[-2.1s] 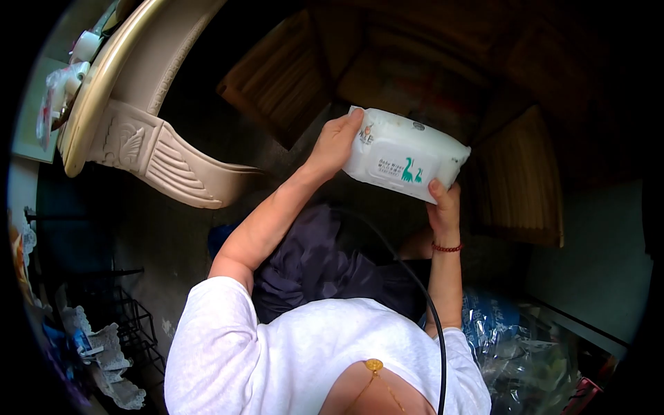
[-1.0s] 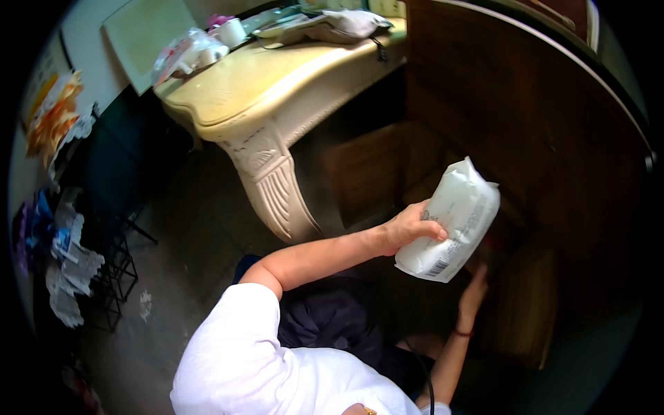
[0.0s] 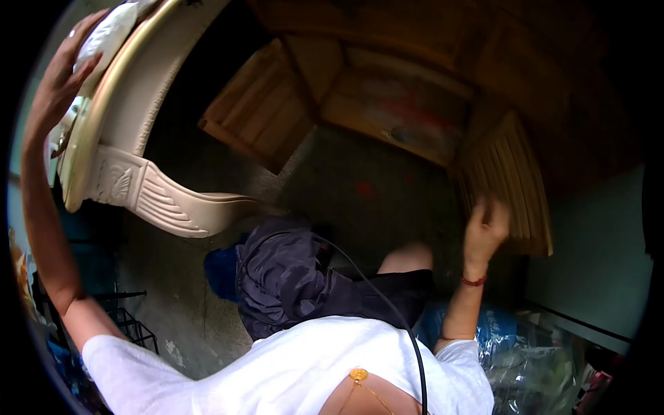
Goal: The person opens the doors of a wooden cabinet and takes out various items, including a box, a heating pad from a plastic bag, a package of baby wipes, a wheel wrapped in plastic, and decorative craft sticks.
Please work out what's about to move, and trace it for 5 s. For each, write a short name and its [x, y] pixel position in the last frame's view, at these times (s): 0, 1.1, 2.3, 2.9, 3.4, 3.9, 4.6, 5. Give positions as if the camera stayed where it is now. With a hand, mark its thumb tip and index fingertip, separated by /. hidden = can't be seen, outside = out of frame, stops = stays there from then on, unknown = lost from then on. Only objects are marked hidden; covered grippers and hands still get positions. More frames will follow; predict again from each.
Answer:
white baby wipes package: [106, 39] hidden hidden hidden hidden [93, 71] stops
clear plastic bag: hidden [452, 131] [447, 141] [450, 154] [411, 176] [345, 179] [340, 188] [338, 222]
black caster wheel: hidden hidden hidden hidden [423, 160] [360, 162] [386, 173] [401, 187]
crumpled clear and teal plastic wrapper: hidden [429, 158] [405, 243] [405, 243] [405, 243] hidden hidden hidden
left hand: [91, 60]/[103, 20] [411, 171]/[413, 171] [434, 156]/[438, 144] [445, 161]/[452, 139] [408, 164]/[423, 156] [341, 159]/[350, 156] [315, 201]/[319, 186] [331, 178]/[330, 138]
right hand: [483, 202]/[490, 194] [538, 184]/[556, 193] [532, 186]/[548, 195] [529, 188]/[546, 197] [433, 181]/[444, 170] [367, 175]/[364, 167] [386, 189]/[389, 170] [383, 200]/[386, 176]

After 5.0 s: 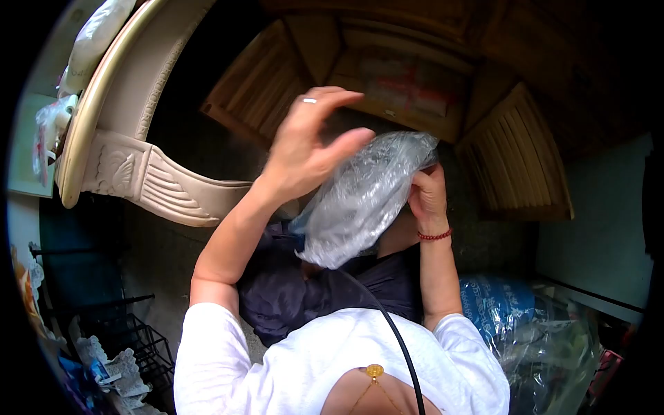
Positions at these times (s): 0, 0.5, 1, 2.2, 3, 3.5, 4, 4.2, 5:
clear plastic bag: [363, 197] [364, 209] [395, 208] [417, 166] [432, 150] [406, 141] [430, 169] [428, 169] [381, 152]
black caster wheel: [425, 158] [379, 141] [382, 156] hidden hidden hidden hidden hidden hidden
left hand: [366, 144]/[361, 103] [360, 133]/[380, 143] [371, 167]/[390, 156] [389, 168]/[404, 178] [376, 143]/[384, 146] [360, 124]/[372, 126] [362, 131]/[381, 144] [379, 140]/[396, 159] [369, 129]/[374, 133]
right hand: [409, 172]/[409, 148] [389, 175]/[389, 149] [448, 137]/[449, 133] [459, 94]/[435, 96] [496, 84]/[483, 77] [462, 152]/[455, 143] [496, 149]/[488, 151] [464, 101]/[459, 111] [440, 117]/[436, 119]

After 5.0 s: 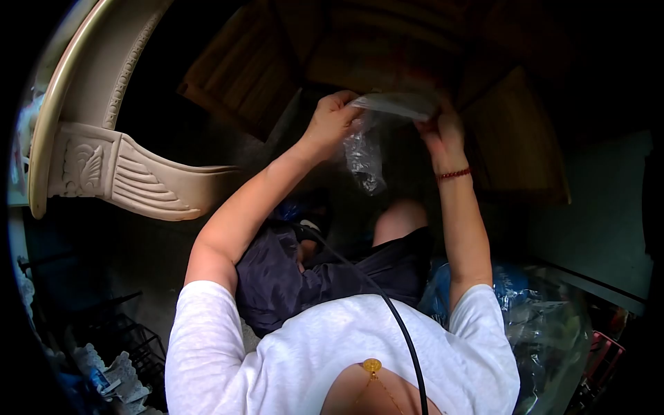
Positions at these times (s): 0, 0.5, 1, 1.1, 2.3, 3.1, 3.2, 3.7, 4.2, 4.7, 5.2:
clear plastic bag: [376, 130] [351, 174] [362, 176] [359, 160] [417, 123] [393, 142] [392, 144] [394, 167] [382, 197] [384, 166] [393, 141]
black caster wheel: hidden hidden hidden hidden [419, 147] [423, 150] [423, 152] [415, 166] [389, 152] [390, 129] [439, 119]
left hand: [364, 105]/[369, 109] [350, 116]/[359, 123] [353, 106]/[365, 112] [352, 93]/[351, 96] [406, 150]/[386, 129] [375, 136]/[371, 132] [375, 136]/[371, 131] [393, 189]/[400, 137] [384, 163]/[393, 145] [375, 125]/[385, 126] [372, 121]/[385, 110]
right hand: [438, 94]/[433, 96] [393, 177]/[380, 179] [355, 173]/[354, 155] [363, 175]/[361, 156] [419, 147]/[426, 126] [439, 143]/[433, 137] [436, 143]/[429, 138] [418, 148]/[402, 145] [400, 158]/[401, 137] [396, 145]/[405, 130] [438, 121]/[443, 114]

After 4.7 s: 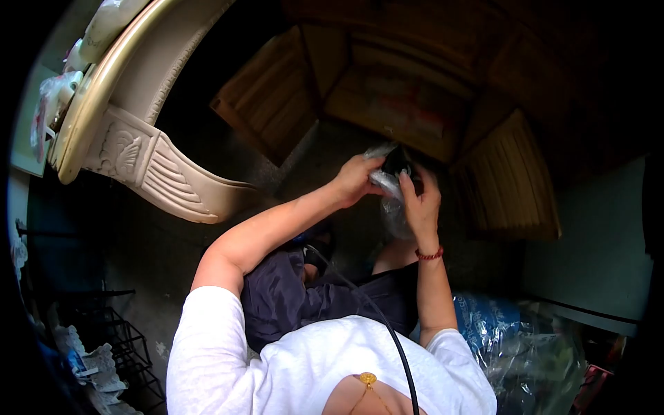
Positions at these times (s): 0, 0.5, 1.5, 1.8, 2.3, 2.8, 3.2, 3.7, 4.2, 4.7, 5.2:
clear plastic bag: [389, 197] [400, 176] [430, 179] [421, 202] [398, 234] [402, 221] [403, 226] [417, 158] [332, 134] [279, 238] [278, 239]
black caster wheel: [397, 165] [440, 158] [447, 76] [566, 123] [575, 122] [608, 199] [544, 68] hidden hidden hidden hidden
wooden drawer: hidden [574, 98] [574, 98] [574, 98] [568, 103] [581, 153] [581, 153] [569, 143] hidden hidden hidden
left hand: [384, 160]/[393, 162] [382, 157]/[394, 148] [439, 86]/[443, 97] [446, 146]/[446, 146] [420, 184]/[422, 187] [417, 179]/[420, 182] [418, 185]/[421, 187] [385, 117]/[395, 120] [325, 132]/[326, 123] [268, 255]/[265, 235] [262, 243]/[263, 232]
right hand: [401, 179]/[410, 166] [439, 160]/[444, 154] [452, 82]/[450, 79] [578, 119]/[573, 116] [591, 126]/[586, 121] [623, 186]/[615, 183] [542, 51]/[559, 75] [546, 133]/[590, 151] [525, 86]/[564, 84] [411, 224]/[407, 221] [382, 234]/[384, 226]

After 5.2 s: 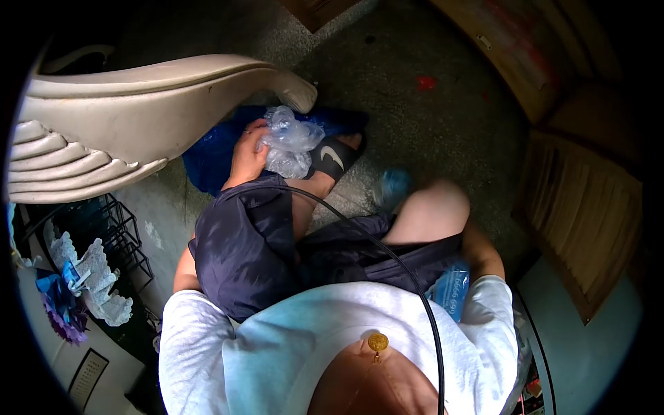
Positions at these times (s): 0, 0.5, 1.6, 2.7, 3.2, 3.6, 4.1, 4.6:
clear plastic bag: [289, 142] [340, 130] [316, 143] [229, 175] hidden hidden hidden hidden
crumpled clear and teal plastic wrapper: [391, 190] [377, 61] [340, 101] hidden hidden hidden hidden hidden
blue plastic trash bag: [216, 158] [216, 158] [221, 159] [231, 138] [236, 143] stops
bundle of packaged red decorative craft sticks: [524, 47] [524, 47] [524, 47] [524, 47] [524, 47] [524, 47] [523, 27] [514, 28]
left hand: [264, 145]/[268, 130] [319, 126]/[325, 111] [175, 153]/[159, 155] [188, 165]/[187, 156] [119, 183]/[100, 173] unknown
right hand: [428, 167]/[434, 157] [375, 104]/[374, 96] [325, 132]/[329, 120] [256, 154]/[257, 150] [472, 63]/[466, 67] [520, 77]/[516, 80] [549, 77]/[546, 74] [510, 44]/[503, 52]

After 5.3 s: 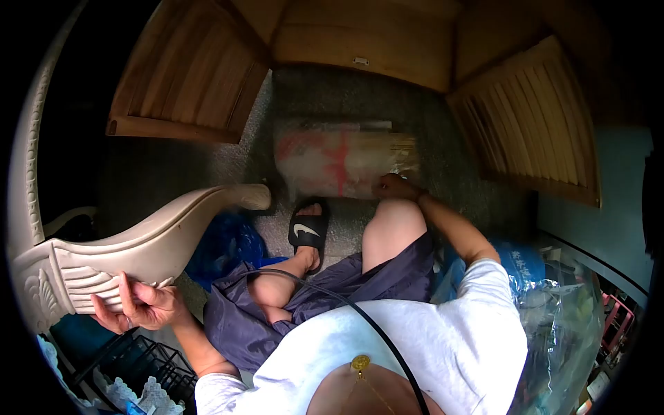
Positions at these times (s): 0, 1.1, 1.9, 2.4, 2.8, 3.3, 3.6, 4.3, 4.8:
bundle of packaged red decorative craft sticks: [345, 161] [382, 158] [386, 186] [357, 124] [379, 99] [473, 145] [475, 149] [524, 142] [414, 128]
single pack of craft sticks with round red topper: hidden hidden hidden hidden hidden [357, 136] [358, 129] [352, 149] [341, 159]
left hand: [132, 288]/[121, 272] [242, 219]/[245, 193] [377, 141]/[394, 140] [353, 134]/[364, 114] [383, 173]/[382, 134] [356, 119]/[369, 108] [351, 119]/[364, 107] [348, 128]/[356, 119] [359, 136]/[379, 124]
right hand: [378, 189]/[381, 189] [469, 143]/[468, 139] [415, 314]/[407, 306] [424, 213]/[455, 168] [403, 220]/[408, 205] [468, 229]/[466, 218] [478, 226]/[471, 215] [511, 247]/[506, 255] [441, 219]/[433, 202]

